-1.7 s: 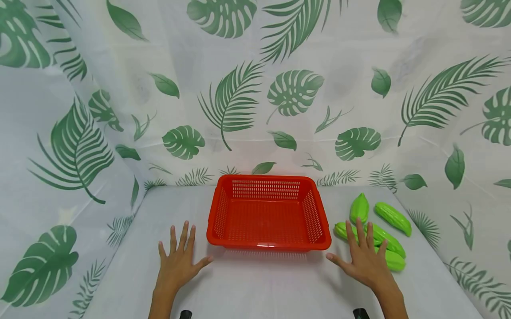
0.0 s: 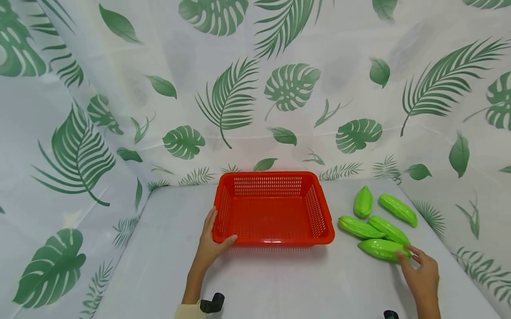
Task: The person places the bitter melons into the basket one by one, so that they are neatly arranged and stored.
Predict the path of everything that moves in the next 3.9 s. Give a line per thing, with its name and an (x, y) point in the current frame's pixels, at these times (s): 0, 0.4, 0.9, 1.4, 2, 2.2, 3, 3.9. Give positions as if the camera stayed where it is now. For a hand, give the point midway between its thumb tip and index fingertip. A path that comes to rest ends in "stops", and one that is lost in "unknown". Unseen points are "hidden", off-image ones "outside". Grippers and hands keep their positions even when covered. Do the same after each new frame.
green bitter melon: (384, 250) (383, 250) (381, 251) (380, 251) (373, 228) (367, 215) (331, 193) (265, 193)
right hand: (411, 249) (398, 247) (395, 249) (393, 252) (384, 231) (375, 220) (338, 196) (275, 193)

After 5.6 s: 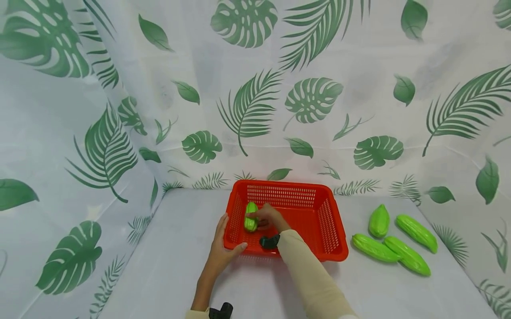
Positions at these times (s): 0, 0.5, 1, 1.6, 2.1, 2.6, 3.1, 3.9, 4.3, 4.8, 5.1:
right hand: (260, 215) (258, 215) (258, 217) (258, 217) (258, 217) (257, 216) (259, 216) (262, 206) (270, 196) (310, 198) (343, 207)

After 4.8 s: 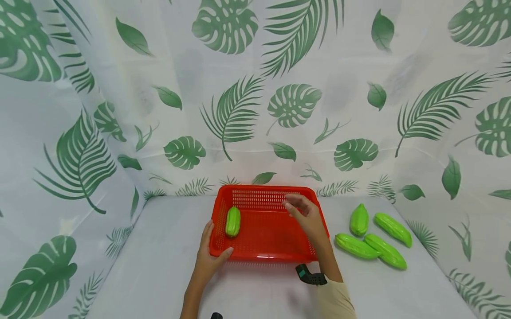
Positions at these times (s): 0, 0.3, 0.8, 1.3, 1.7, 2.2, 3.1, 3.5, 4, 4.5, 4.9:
right hand: (295, 200) (326, 207) (375, 233) (417, 254) (424, 260) (415, 258) (406, 256) (405, 254) (403, 255) (403, 255) (400, 251)

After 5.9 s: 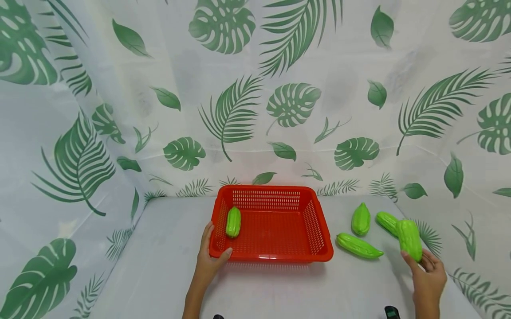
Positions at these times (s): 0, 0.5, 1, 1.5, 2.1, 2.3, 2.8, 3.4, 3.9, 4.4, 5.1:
green bitter melon: (410, 240) (407, 228) (390, 223) (380, 226) (380, 224) (379, 225) (368, 228) (328, 221) (310, 209) (284, 208) (254, 217)
right hand: (420, 248) (410, 235) (393, 230) (380, 230) (379, 227) (377, 229) (372, 225) (343, 212) (323, 203) (293, 202) (260, 214)

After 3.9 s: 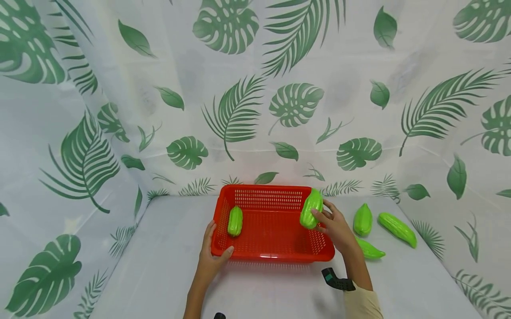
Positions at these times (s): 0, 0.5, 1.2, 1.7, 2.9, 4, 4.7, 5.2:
green bitter melon: (311, 209) (286, 208) (256, 217) (252, 221) stops
right hand: (325, 203) (295, 202) (262, 214) (259, 220) stops

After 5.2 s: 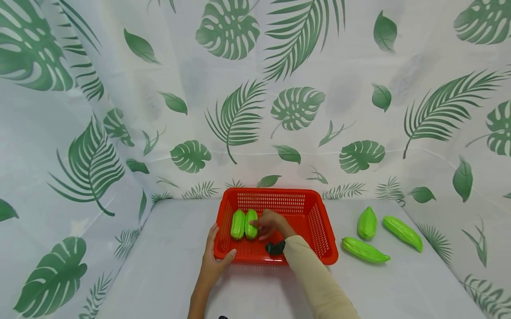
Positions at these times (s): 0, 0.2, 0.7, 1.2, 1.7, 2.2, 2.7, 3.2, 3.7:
right hand: (262, 223) (264, 224) (276, 209) (333, 201) (404, 212) (422, 235) (417, 238) (420, 238) (420, 241)

